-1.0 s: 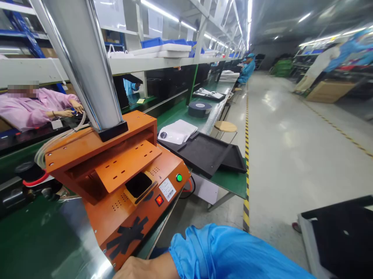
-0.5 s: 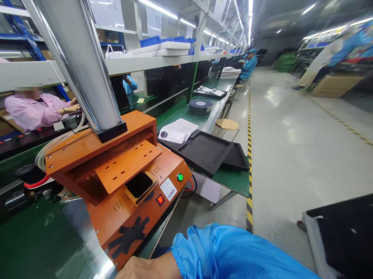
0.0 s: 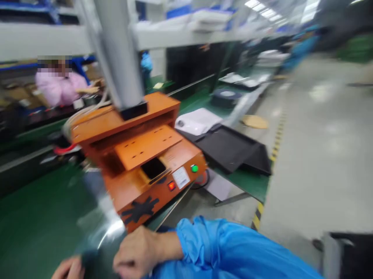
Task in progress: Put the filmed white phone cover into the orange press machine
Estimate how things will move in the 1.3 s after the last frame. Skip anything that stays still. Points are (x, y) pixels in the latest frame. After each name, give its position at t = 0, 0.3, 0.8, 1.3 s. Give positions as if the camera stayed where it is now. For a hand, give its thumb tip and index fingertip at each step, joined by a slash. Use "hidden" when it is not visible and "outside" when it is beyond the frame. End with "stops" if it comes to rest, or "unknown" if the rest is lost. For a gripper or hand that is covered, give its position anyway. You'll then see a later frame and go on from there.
right hand: (118, 266)/(120, 266) (123, 260)/(120, 269) (101, 265)/(97, 263) (91, 259)/(94, 262)

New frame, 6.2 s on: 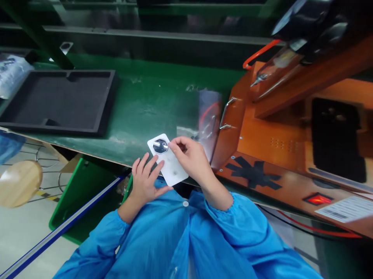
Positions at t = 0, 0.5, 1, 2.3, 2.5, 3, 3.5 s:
white phone cover: (167, 160) (168, 156) (169, 156) (168, 156) (168, 156) (168, 156) (219, 181)
left hand: (172, 186)/(163, 159) (175, 188)/(165, 160) (174, 185)/(164, 160) (176, 185)/(164, 158) (176, 186)/(164, 158) (170, 189)/(160, 159) (150, 152)/(151, 128)
right hand: (169, 142)/(170, 148) (163, 137)/(169, 144) (165, 137)/(169, 142) (166, 136)/(168, 141) (164, 137)/(168, 141) (164, 177)/(163, 161) (222, 206)/(214, 193)

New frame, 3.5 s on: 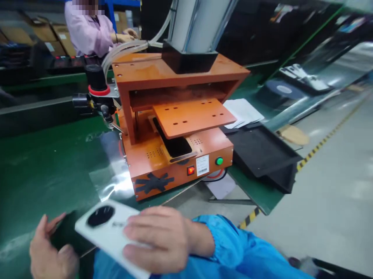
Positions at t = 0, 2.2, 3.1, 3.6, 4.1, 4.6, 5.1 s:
white phone cover: (117, 236) (185, 156) stops
clear plastic film sheet: (112, 186) (112, 186) (112, 186) (112, 186) (112, 186) (115, 201) outside
left hand: (76, 237)/(60, 213) (104, 212)/(98, 197) (159, 183)/(129, 162) (160, 183)/(131, 162) (84, 211)/(82, 202) (93, 264)/(102, 265) (87, 238)/(89, 228)
right hand: (138, 252)/(126, 246) (187, 135)/(186, 124) (221, 162)/(228, 148) (222, 163)/(230, 148) (173, 222)/(170, 220) (130, 242)/(119, 236) outside

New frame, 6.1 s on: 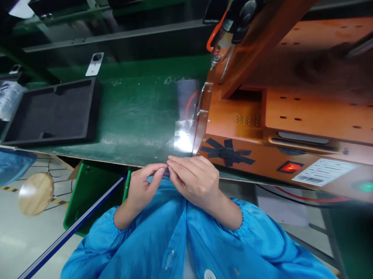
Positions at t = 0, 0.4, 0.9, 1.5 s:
clear plastic film sheet: (166, 161) (159, 160) (126, 188) hidden
left hand: (162, 169)/(166, 166) (156, 168)/(161, 167) (114, 171)/(119, 169) (126, 173)/(129, 163)
right hand: (171, 166)/(168, 165) (162, 171)/(160, 165) (182, 163)/(178, 167) (169, 151)/(160, 149)

